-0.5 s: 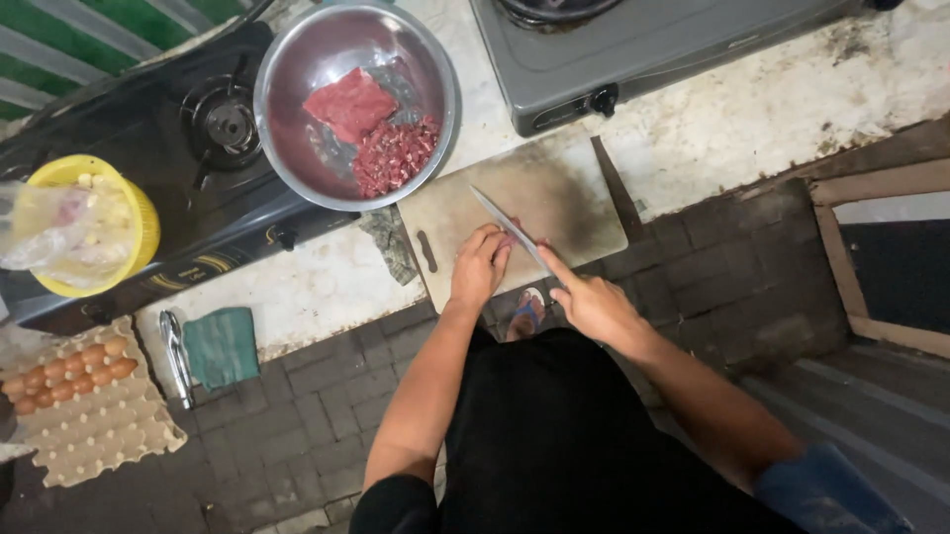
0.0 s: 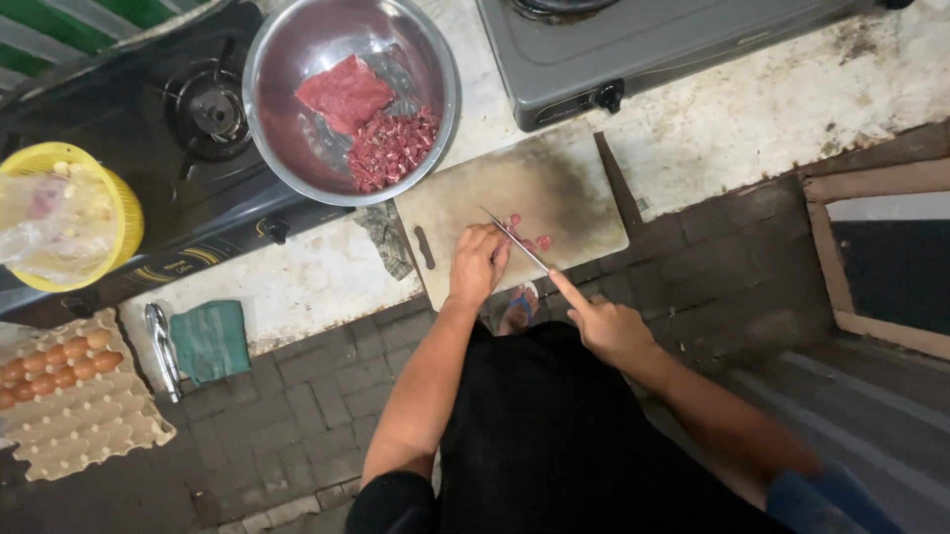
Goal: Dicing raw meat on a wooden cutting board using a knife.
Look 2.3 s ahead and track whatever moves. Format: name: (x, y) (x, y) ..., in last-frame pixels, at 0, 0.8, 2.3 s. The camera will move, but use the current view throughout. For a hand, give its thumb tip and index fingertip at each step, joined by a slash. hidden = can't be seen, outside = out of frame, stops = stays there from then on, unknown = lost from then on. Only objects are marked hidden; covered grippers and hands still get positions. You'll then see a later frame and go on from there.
kitchen knife: (528, 252) (503, 228) (512, 242)
right hand: (572, 313)/(553, 274) (537, 284)/(522, 239) (549, 308)/(538, 259)

